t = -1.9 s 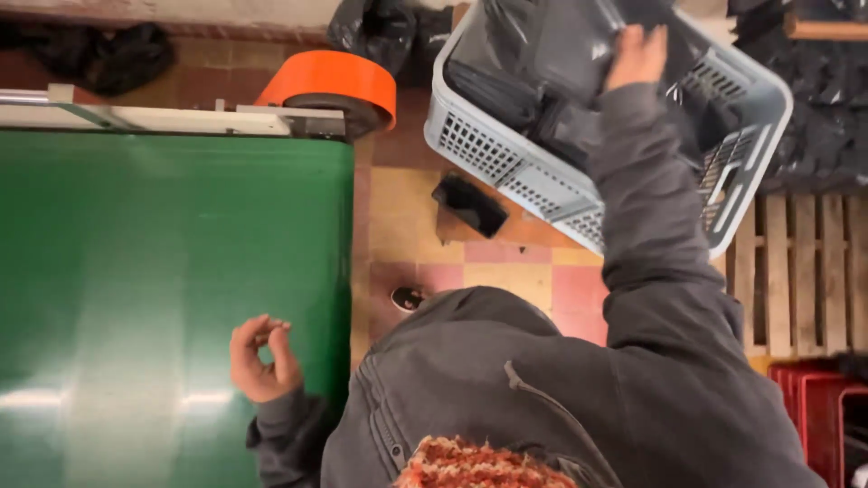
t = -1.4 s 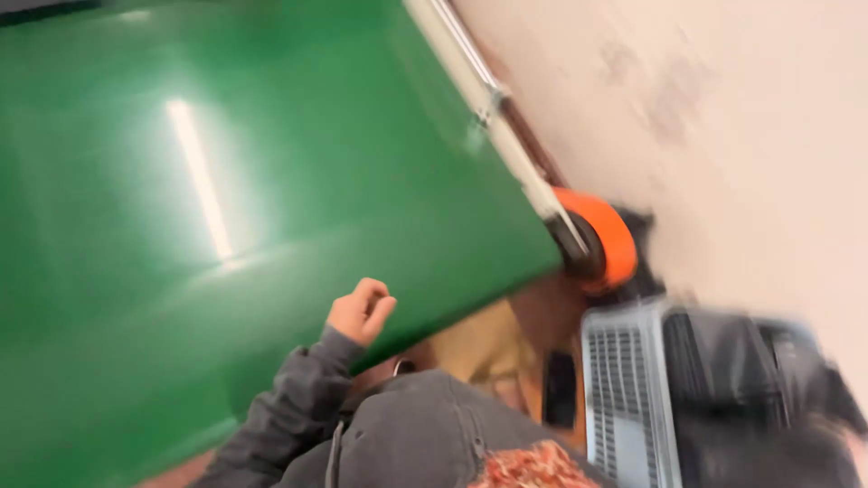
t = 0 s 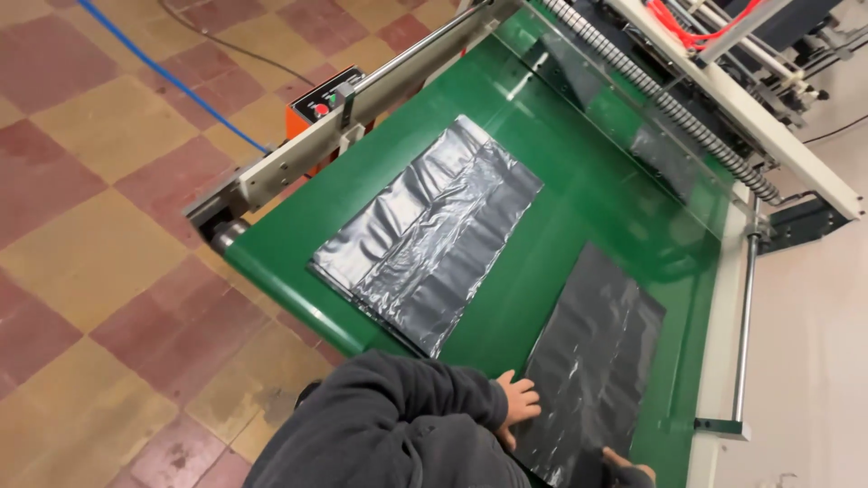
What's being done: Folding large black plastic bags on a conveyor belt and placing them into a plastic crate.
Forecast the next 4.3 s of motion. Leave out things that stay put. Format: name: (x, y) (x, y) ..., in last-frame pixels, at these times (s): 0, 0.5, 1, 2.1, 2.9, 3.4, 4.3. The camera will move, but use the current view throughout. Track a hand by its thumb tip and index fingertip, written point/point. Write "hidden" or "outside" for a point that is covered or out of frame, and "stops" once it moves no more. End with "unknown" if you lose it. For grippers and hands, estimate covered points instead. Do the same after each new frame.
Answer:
black plastic bag: (591, 369) (592, 392) (625, 397) (551, 363) (550, 399) (536, 428) (508, 395)
black plastic bag: (427, 235) (427, 235) (427, 235) (427, 235) (427, 235) (427, 235) (393, 160)
left hand: (511, 450)/(535, 412) (489, 481)/(522, 423) (476, 431)/(494, 425) (531, 331)/(527, 333) (471, 397)/(479, 388) (521, 400)/(512, 389) (338, 284)/(347, 249)
right hand: (602, 438)/(616, 462) outside/(609, 476) outside (586, 370)/(597, 364) (510, 442)/(530, 408) (531, 457)/(525, 443) (346, 287)/(360, 259)

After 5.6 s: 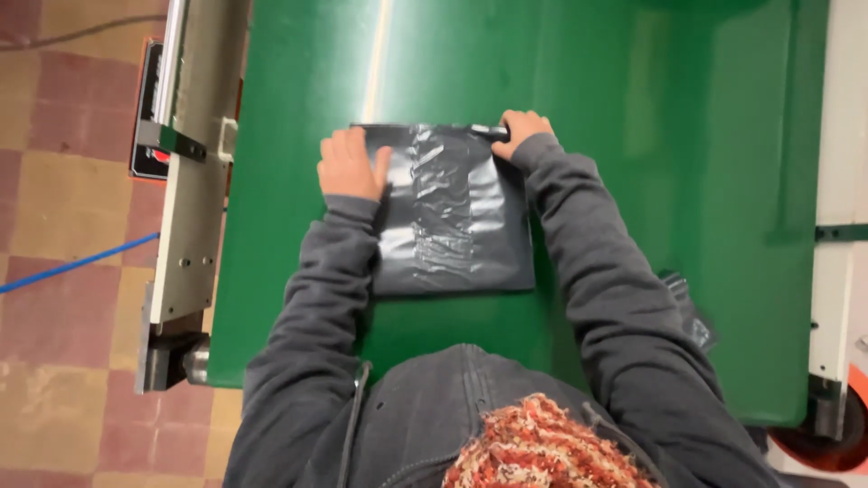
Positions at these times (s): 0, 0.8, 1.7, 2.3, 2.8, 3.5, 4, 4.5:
black plastic bag: (689, 312) (689, 312) (689, 312) (693, 329) (734, 453) hidden hidden hidden
black plastic bag: (445, 210) (445, 236) (550, 273) (668, 297) (661, 393) hidden hidden hidden
left hand: (394, 159)/(371, 144) (396, 300)/(392, 284) (565, 289)/(558, 280) (700, 303)/(688, 282) (763, 455)/(805, 461) (700, 458)/(700, 441) (566, 391)/(553, 389) (524, 374)/(510, 358)
right hand: (495, 148)/(504, 129) (483, 291)/(472, 265) (589, 302)/(595, 291) (723, 334)/(769, 331) (761, 452)/(776, 431) outside (817, 396)/(855, 387) (725, 270)/(753, 263)

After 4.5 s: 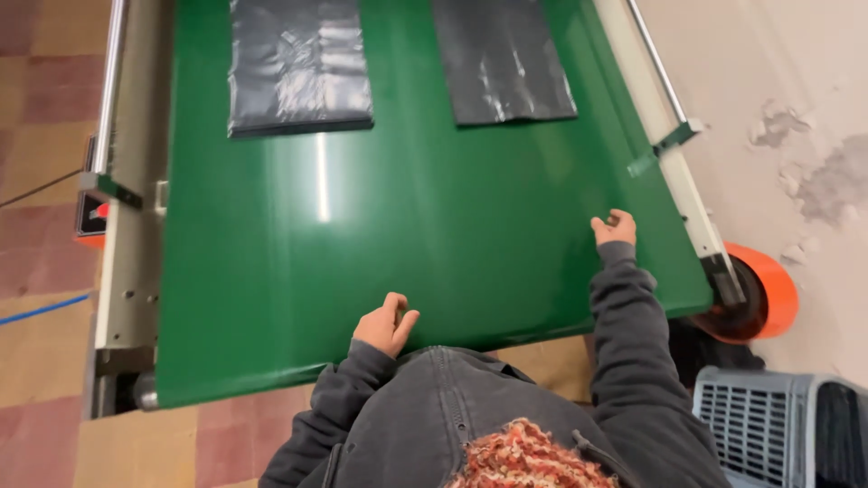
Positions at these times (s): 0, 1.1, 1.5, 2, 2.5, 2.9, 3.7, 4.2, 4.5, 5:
black plastic bag: (502, 54) (558, 103) (539, 107) (504, 137) (491, 136) (499, 181) (502, 201) (525, 227) (498, 211) (500, 225)
black plastic bag: (298, 61) (298, 61) (298, 61) (298, 61) (298, 61) (298, 61) (298, 61) (298, 61) (298, 61) (91, 169)
left hand: (415, 313)/(403, 306) (506, 267)/(499, 249) (442, 204)/(437, 202) (431, 114)/(421, 113) (416, 146)/(450, 155) (417, 187)/(416, 180) (453, 263)/(450, 258) (497, 215)/(486, 215) (409, 247)/(388, 220) (294, 284)/(284, 271)
right hand: (593, 217)/(614, 208) (614, 212)/(624, 192) (611, 197)/(591, 185) (524, 117)/(542, 82) (528, 137)/(530, 126) (551, 213)/(547, 203) (485, 262)/(483, 220) (547, 249)/(541, 248) (486, 247)/(488, 234) (305, 284)/(297, 259)

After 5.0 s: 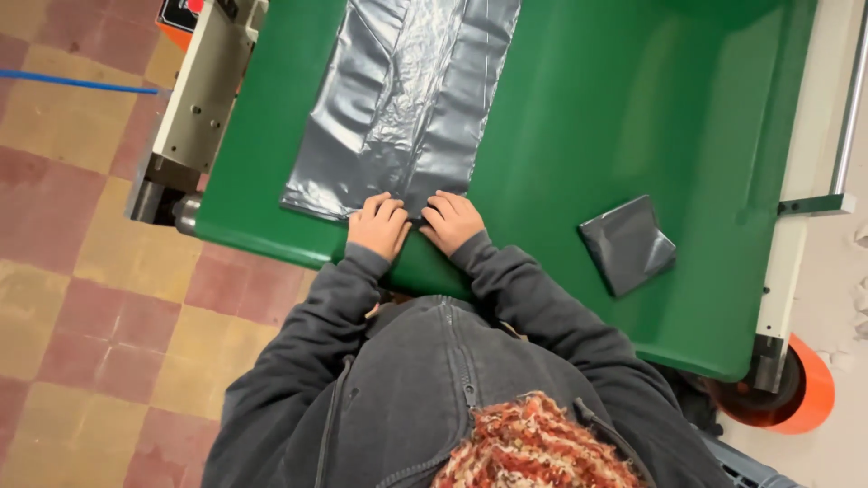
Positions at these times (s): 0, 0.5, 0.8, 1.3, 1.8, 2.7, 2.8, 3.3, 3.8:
black plastic bag: (404, 95) (439, 131) (442, 113) (443, 101) (432, 119) (457, 162) (464, 159) (614, 233) (623, 245)
left hand: (409, 227)/(404, 210) (351, 247)/(351, 235) (383, 59)/(374, 53) (423, 65)/(410, 51) (341, 86)/(356, 84) (440, 139)/(419, 138) (449, 139)/(426, 126) (594, 208)/(586, 196) (617, 225)/(601, 203)
right hand: (422, 232)/(424, 204) (489, 262)/(490, 251) (527, 99)/(536, 94) (493, 64)/(504, 49) (491, 164)/(486, 152) (471, 187)/(474, 184) (472, 184)/(475, 188) (625, 234)/(659, 238) (642, 250)/(681, 247)

